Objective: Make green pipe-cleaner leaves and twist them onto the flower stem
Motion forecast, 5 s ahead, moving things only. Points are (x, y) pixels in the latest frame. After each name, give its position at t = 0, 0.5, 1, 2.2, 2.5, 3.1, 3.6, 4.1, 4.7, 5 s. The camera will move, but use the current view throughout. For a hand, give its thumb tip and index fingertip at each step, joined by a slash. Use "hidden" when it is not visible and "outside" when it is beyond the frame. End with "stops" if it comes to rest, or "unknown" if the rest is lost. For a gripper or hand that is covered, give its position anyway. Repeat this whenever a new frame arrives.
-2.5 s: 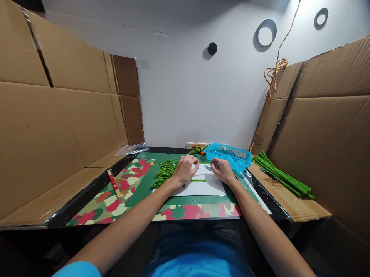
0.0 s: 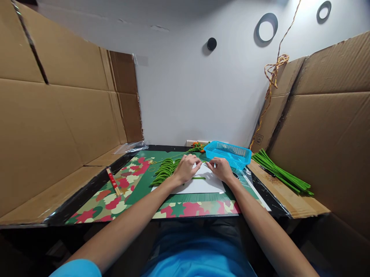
right hand: (205, 161)/(210, 169) (205, 157)/(205, 167) (204, 159)/(206, 162) (204, 162)/(205, 163) (201, 164)/(203, 167) (202, 165)/(201, 169) (202, 165)/(201, 168) stops

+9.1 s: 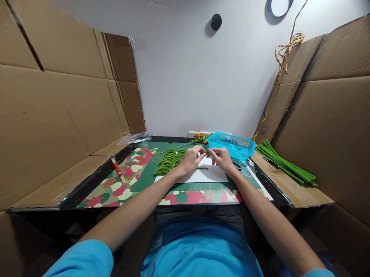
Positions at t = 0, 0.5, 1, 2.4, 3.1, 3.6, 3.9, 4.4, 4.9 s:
short green pipe-cleaner piece: (207, 152) (206, 152) (206, 151) (208, 148) (207, 153) (215, 158) (206, 179) (205, 180) (202, 181)
left hand: (207, 153)/(206, 156) (207, 154)/(206, 157) (207, 150)/(204, 153) (206, 147)/(206, 151) (210, 151)/(207, 156) (220, 161)/(215, 166) (210, 180)/(206, 183) (209, 182)/(204, 187) (205, 182)/(201, 186)
right hand: (207, 149)/(206, 158) (206, 149)/(207, 157) (205, 150)/(204, 158) (211, 150)/(208, 147) (210, 153)/(207, 154) (215, 161)/(217, 165) (206, 178)/(208, 183) (206, 178)/(205, 183) (202, 186)/(198, 186)

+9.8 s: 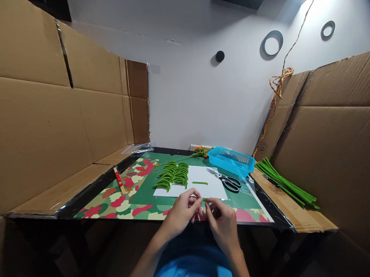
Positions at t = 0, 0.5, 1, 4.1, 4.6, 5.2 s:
short green pipe-cleaner piece: (205, 199) (205, 200) (205, 200) (202, 189) (202, 189) (202, 183)
right hand: (206, 203)/(203, 205) (206, 204)/(203, 206) (206, 203)/(203, 204) (205, 196)/(202, 193) (205, 196)/(202, 193) (204, 187)/(199, 188)

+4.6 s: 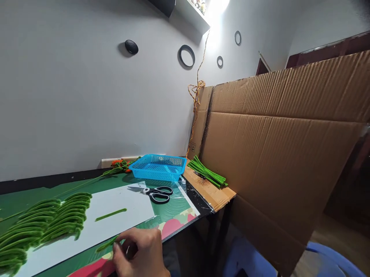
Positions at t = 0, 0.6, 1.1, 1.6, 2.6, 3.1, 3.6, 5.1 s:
short green pipe-cleaner piece: (108, 244) (100, 239) (105, 252) (106, 252) (107, 250) (111, 249) (108, 252) (102, 265)
right hand: (114, 253)/(108, 250) (103, 244)/(93, 250) (106, 250)/(100, 258) (107, 255)/(99, 261) (110, 253)/(105, 250) (121, 248)/(110, 249) (115, 248)/(112, 252) (113, 265)/(99, 271)

